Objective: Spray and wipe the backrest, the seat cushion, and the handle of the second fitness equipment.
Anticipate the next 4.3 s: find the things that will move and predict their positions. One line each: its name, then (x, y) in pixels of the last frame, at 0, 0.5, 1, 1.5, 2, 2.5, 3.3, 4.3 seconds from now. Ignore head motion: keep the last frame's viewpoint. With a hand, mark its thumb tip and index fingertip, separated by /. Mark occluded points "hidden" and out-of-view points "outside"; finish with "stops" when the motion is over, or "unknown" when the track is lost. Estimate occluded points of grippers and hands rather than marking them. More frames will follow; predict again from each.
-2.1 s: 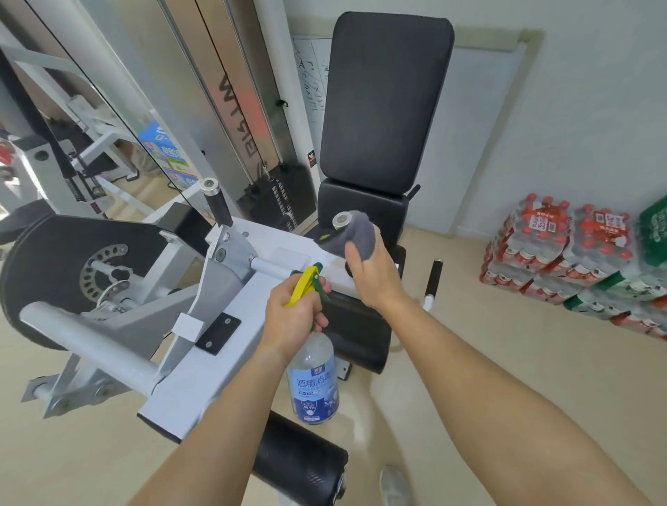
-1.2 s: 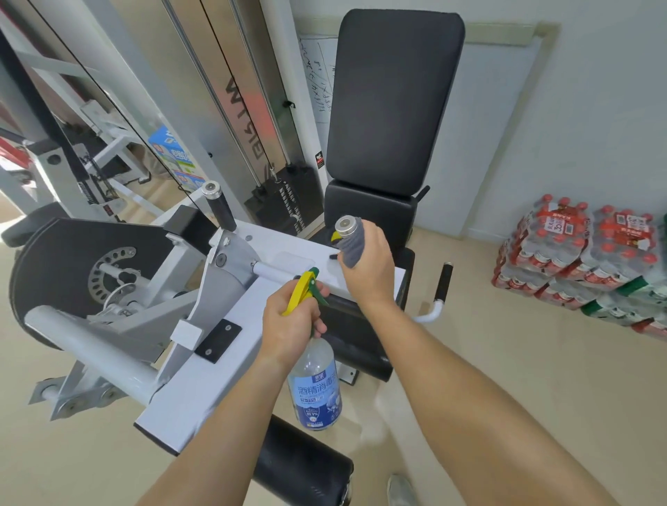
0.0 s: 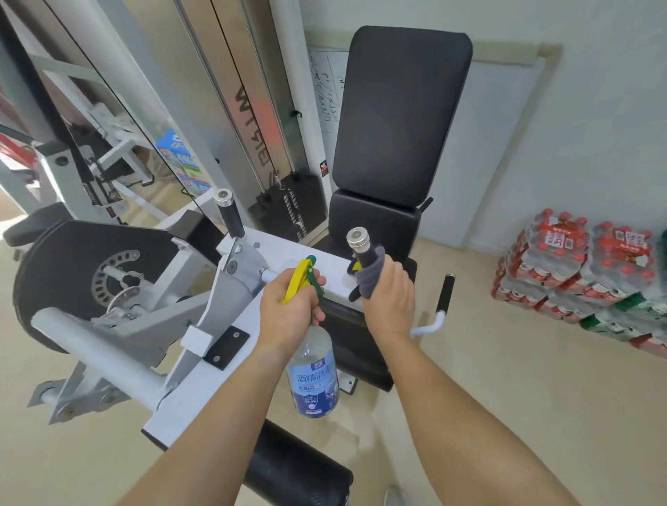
clear spray bottle with blue label and yellow-green trigger: (312, 358) (276, 339) (81, 272) (142, 280) (162, 278) (150, 277) (152, 266) (156, 265)
gray and yellow cleaning cloth: (368, 271) (357, 217) (233, 161) (224, 204) (197, 204) (214, 246) (231, 209) (227, 212)
left hand: (310, 300)/(319, 279) (272, 271)/(286, 248) (98, 207)/(125, 192) (179, 243)/(185, 240) (193, 246)/(200, 239) (178, 245)/(188, 239) (180, 235)/(188, 227) (180, 232)/(190, 224)
right hand: (360, 280)/(376, 265) (354, 229)/(360, 200) (229, 145)/(237, 142) (228, 202)/(225, 195) (183, 200)/(227, 186) (201, 241)/(242, 235) (221, 202)/(238, 197) (218, 204)/(233, 202)

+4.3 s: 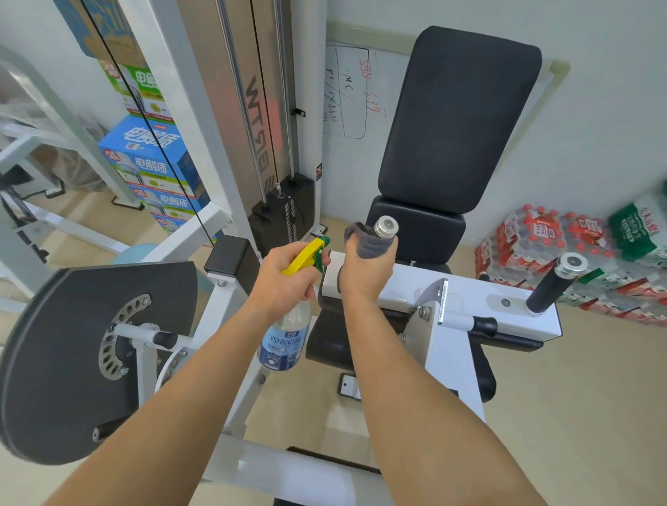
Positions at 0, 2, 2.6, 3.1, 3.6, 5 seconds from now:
clear spray bottle with blue label and yellow-green trigger: (288, 323) (319, 319) outside outside (507, 444) (473, 446)
gray and yellow cleaning cloth: (366, 242) (421, 203) outside (633, 386) (520, 376) (538, 345)
left hand: (310, 275)/(327, 263) (336, 260)/(357, 242) outside (636, 459)/(648, 434) (512, 411)/(513, 388) (478, 408)/(489, 394)
right hand: (350, 234)/(376, 230) (410, 202)/(416, 201) outside (649, 363)/(615, 358) (542, 356)/(536, 361) (521, 339)/(543, 341)

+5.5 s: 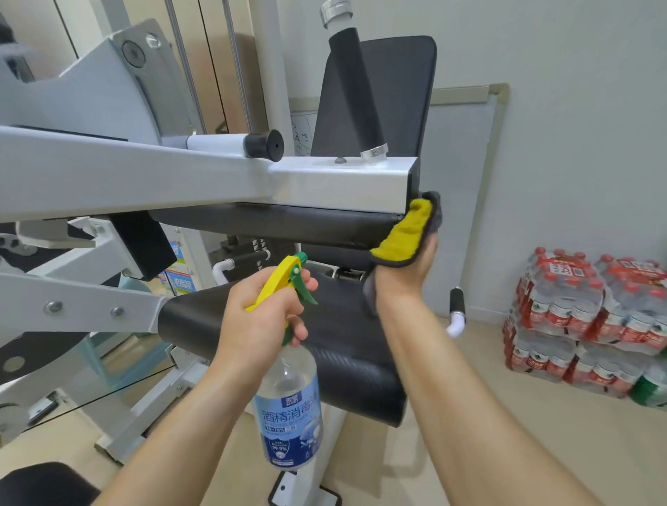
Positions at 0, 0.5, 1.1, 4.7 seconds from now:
clear spray bottle with blue label and yellow-green trigger: (287, 384) (264, 372) (228, 363) (305, 380)
gray and yellow cleaning cloth: (406, 235) (388, 231) (330, 219) (426, 219)
left hand: (292, 308)/(314, 284) (270, 300)/(292, 278) (239, 290)/(258, 271) (298, 309)/(319, 288)
right hand: (412, 217)/(425, 206) (365, 246)/(343, 214) (313, 237)/(285, 206) (416, 212)/(404, 208)

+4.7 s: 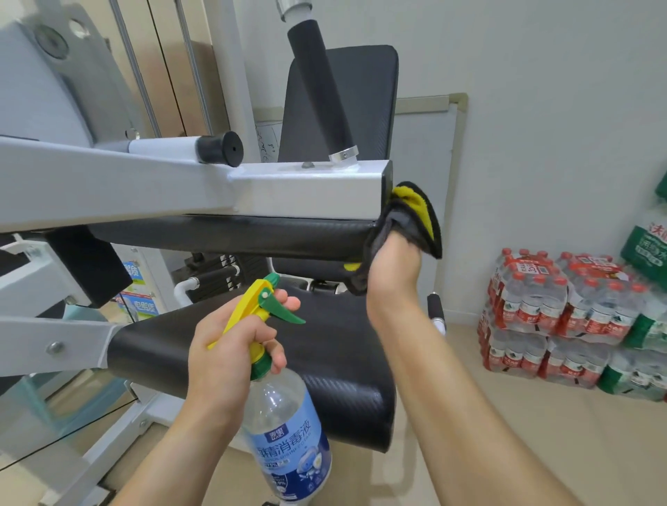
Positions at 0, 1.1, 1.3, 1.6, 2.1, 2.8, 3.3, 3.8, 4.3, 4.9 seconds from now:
clear spray bottle with blue label and yellow-green trigger: (279, 414) (158, 422) (130, 429) (136, 431) (140, 434) (35, 471) (25, 448) (15, 459) outside (59, 409)
gray and yellow cleaning cloth: (402, 224) (263, 260) (224, 258) (248, 237) (259, 243) (146, 245) (124, 234) (187, 274) (143, 249) (196, 265)
left hand: (268, 331)/(291, 305) (154, 331)/(170, 309) (131, 337)/(135, 320) (133, 342)/(150, 318) (130, 351)/(150, 326) (29, 368)/(46, 347) (19, 355)/(34, 332) (8, 357)/(24, 337) outside/(17, 348) (63, 330)/(74, 316)
right hand: (391, 217)/(378, 213) (251, 299)/(251, 291) (203, 289)/(190, 276) (235, 249)/(237, 256) (265, 251)/(238, 234) (154, 255)/(150, 240) (132, 253)/(106, 234) (212, 258)/(192, 236) (141, 250)/(131, 229) (197, 269)/(182, 243)

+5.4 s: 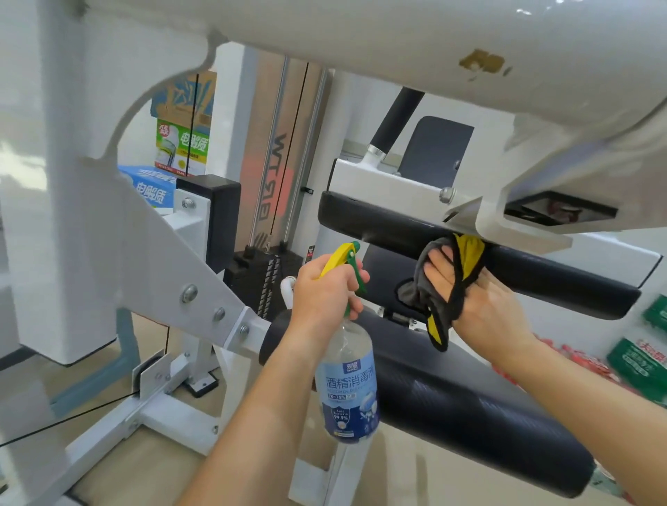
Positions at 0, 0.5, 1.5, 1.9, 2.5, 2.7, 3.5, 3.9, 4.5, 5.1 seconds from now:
clear spray bottle with blue label and yellow-green trigger: (345, 362) (299, 376) (307, 397) (291, 426) (300, 439) (298, 450) (309, 438) (298, 434) (373, 437) (382, 449)
gray and yellow cleaning cloth: (445, 282) (317, 186) (300, 186) (360, 227) (397, 295) (377, 255) (398, 260) (343, 242) (486, 291) (494, 295)
left hand: (348, 289)/(363, 272) (304, 289)/(322, 271) (321, 308)/(340, 291) (306, 327)/(325, 310) (315, 329)/(335, 313) (316, 338)/(336, 321) (323, 331)/(341, 316) (310, 333)/(331, 317) (390, 329)/(407, 325) (399, 335)/(416, 331)
right hand: (445, 286)/(433, 256) (317, 218)/(297, 188) (307, 214)/(296, 187) (372, 233)/(351, 211) (406, 295)/(399, 283) (402, 244)/(397, 225) (431, 249)/(420, 241) (369, 222)/(351, 211) (520, 278)/(506, 257) (527, 289)/(510, 270)

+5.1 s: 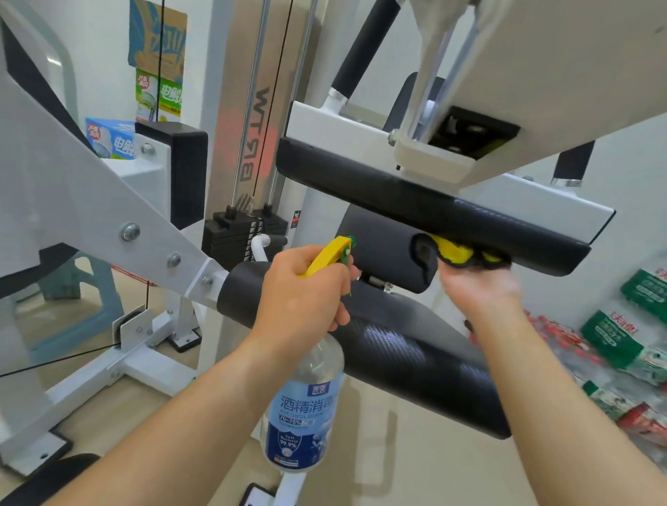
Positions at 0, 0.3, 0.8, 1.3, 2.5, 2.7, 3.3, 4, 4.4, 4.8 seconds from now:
clear spray bottle with blue label and yellow-green trigger: (307, 380) (311, 378) (277, 375) (365, 407) (662, 449) outside hidden hidden hidden hidden
gray and yellow cleaning cloth: (453, 252) (483, 259) (371, 219) (476, 260) (598, 350) (659, 432) outside outside outside outside
left hand: (335, 278)/(353, 274) (343, 279)/(361, 272) (304, 273)/(328, 263) (398, 297)/(420, 289) (645, 356)/(622, 334) outside/(648, 390) outside unknown
right hand: (484, 246)/(471, 227) (511, 249)/(497, 231) (401, 200)/(381, 193) (517, 257)/(503, 232) (609, 336)/(623, 354) (650, 409)/outside outside outside outside outside

